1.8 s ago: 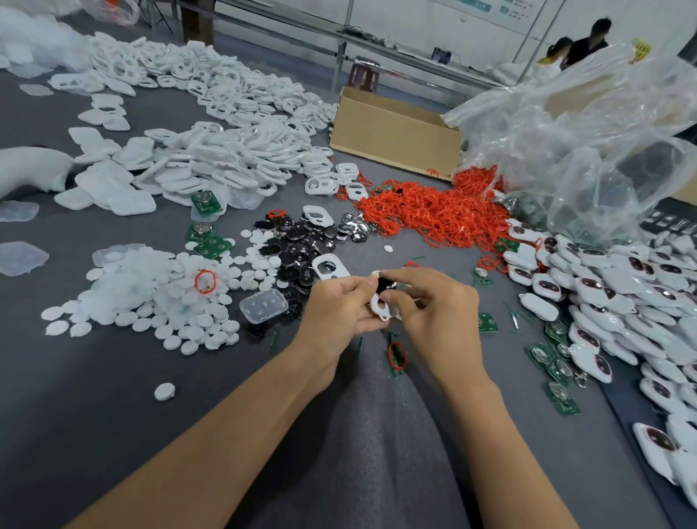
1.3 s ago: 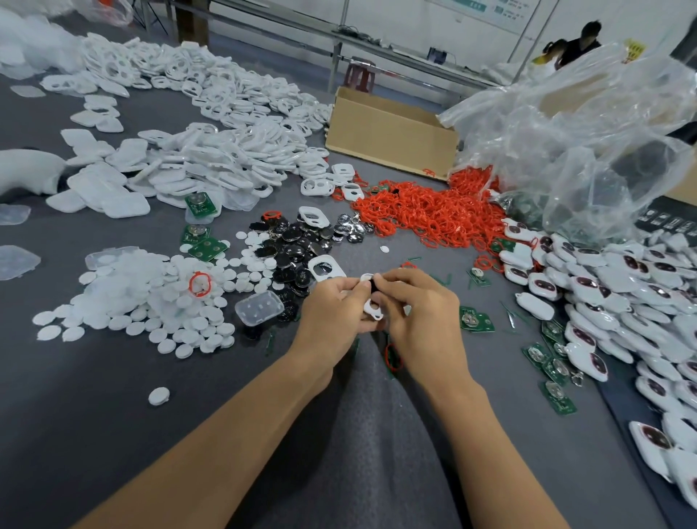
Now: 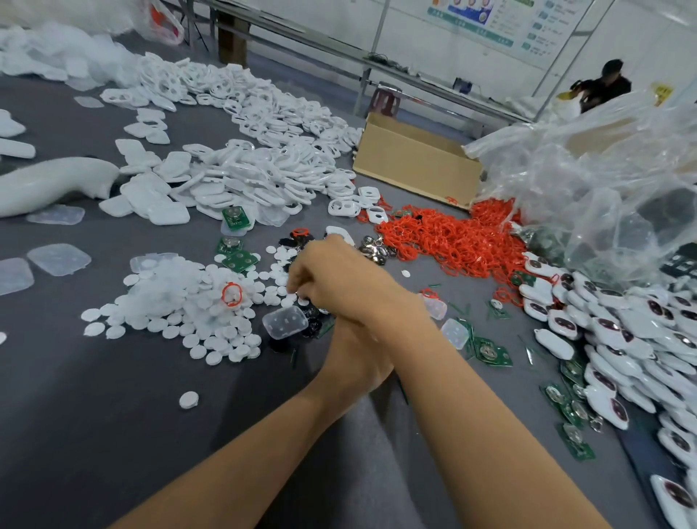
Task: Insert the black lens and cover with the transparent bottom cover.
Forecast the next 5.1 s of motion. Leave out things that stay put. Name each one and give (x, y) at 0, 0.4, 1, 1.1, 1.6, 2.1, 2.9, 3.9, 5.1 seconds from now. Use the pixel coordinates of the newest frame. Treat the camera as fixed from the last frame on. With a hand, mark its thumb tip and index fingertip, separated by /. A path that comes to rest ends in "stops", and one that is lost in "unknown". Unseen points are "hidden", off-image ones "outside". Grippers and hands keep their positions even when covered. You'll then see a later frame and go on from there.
small white round button: hidden hidden (382, 272) (419, 290) (422, 319) (409, 327) hidden hidden hidden
right hand: (309, 288)/(288, 291) (291, 296)/(283, 290) (390, 271)/(373, 268) (421, 287)/(413, 280) (423, 319)/(426, 312) (415, 329)/(409, 320) (409, 324)/(404, 319) (420, 289)/(408, 280) (349, 239)/(338, 228)

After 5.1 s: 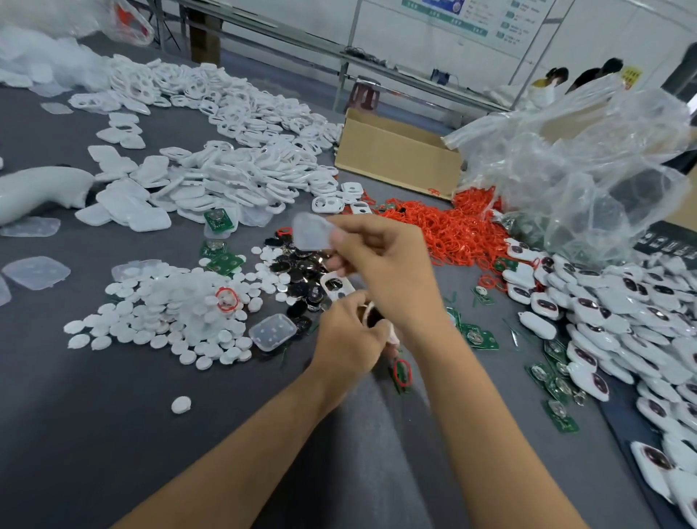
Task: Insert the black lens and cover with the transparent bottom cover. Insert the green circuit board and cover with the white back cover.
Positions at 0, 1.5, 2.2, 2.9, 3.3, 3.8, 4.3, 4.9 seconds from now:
transparent cover: (314, 231) (419, 301) (390, 318) (389, 315) (387, 311) (387, 316) (382, 312) (381, 311)
left hand: (388, 320)/(392, 314) (383, 316)/(385, 301) (400, 344)/(398, 310) (403, 339)/(399, 307) (403, 327)/(399, 306) (382, 310)/(398, 308) (378, 311)/(388, 305) (384, 319)/(389, 304)
right hand: (333, 236)/(321, 225) (425, 299)/(415, 273) (395, 311)/(393, 306) (396, 308)/(389, 298) (400, 307)/(394, 299) (397, 309)/(395, 305) (460, 316)/(440, 288) (474, 339)/(473, 318)

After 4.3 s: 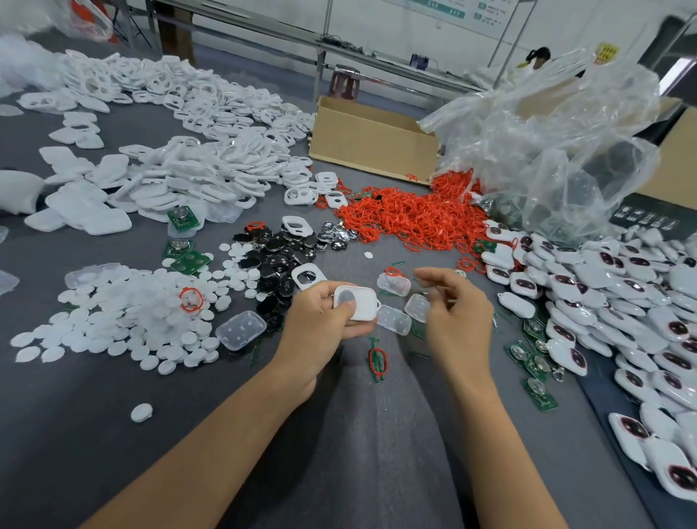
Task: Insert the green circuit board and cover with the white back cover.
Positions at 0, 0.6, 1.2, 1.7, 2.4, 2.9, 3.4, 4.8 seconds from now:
green circuit board: (458, 319) (453, 315) (418, 288) (411, 287) (384, 314) (387, 320) (373, 294) (355, 300)
left hand: (351, 301)/(361, 294) (357, 309)/(361, 294) (358, 309)/(362, 293) (358, 307)/(362, 293) (355, 302)/(358, 291) (341, 276)/(352, 292) (339, 278)/(369, 294) (353, 306)/(363, 294)
right hand: (434, 301)/(412, 273) (451, 323)/(450, 302) (423, 281)/(410, 280) (405, 305)/(409, 266) (383, 323)/(377, 302) (395, 322)/(397, 315) (384, 297)/(385, 288) (367, 309)/(368, 301)

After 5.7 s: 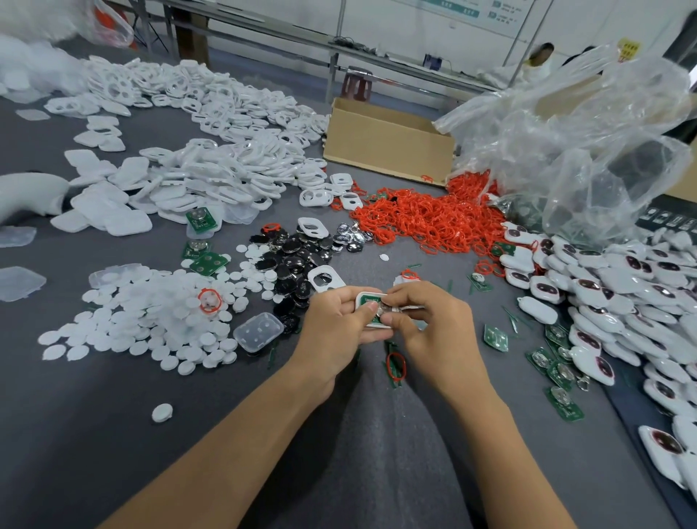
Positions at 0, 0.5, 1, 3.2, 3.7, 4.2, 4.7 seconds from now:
green circuit board: (375, 307) (373, 308) (377, 313) hidden hidden (371, 301) (363, 297)
white back cover: hidden hidden hidden (195, 211) (378, 278) (391, 286) (389, 307)
right hand: (387, 316)/(384, 306) (385, 302)/(379, 295) (112, 331)/(103, 269) (199, 208)/(178, 190) (394, 277)/(383, 259) (403, 284)/(399, 263) (389, 318)/(391, 276)

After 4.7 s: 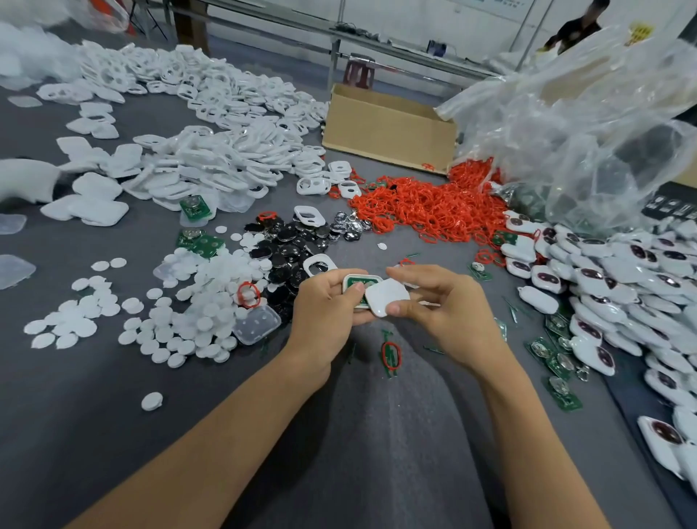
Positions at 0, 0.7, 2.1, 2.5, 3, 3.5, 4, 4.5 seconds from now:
white plastic casing: (363, 290) (361, 291) (371, 296) (374, 284) (376, 290) stops
white back cover: (387, 297) (387, 297) (372, 294) (374, 281) hidden hidden hidden hidden
left hand: (359, 289)/(371, 279) (357, 288)/(369, 278) (353, 282)/(373, 279) (361, 273)/(370, 268) (367, 290)/(377, 262) stops
right hand: (386, 308)/(389, 265) (378, 311)/(384, 284) (370, 295)/(370, 262) (380, 285)/(372, 269) (377, 301)/(370, 283) (375, 302)/(366, 284) stops

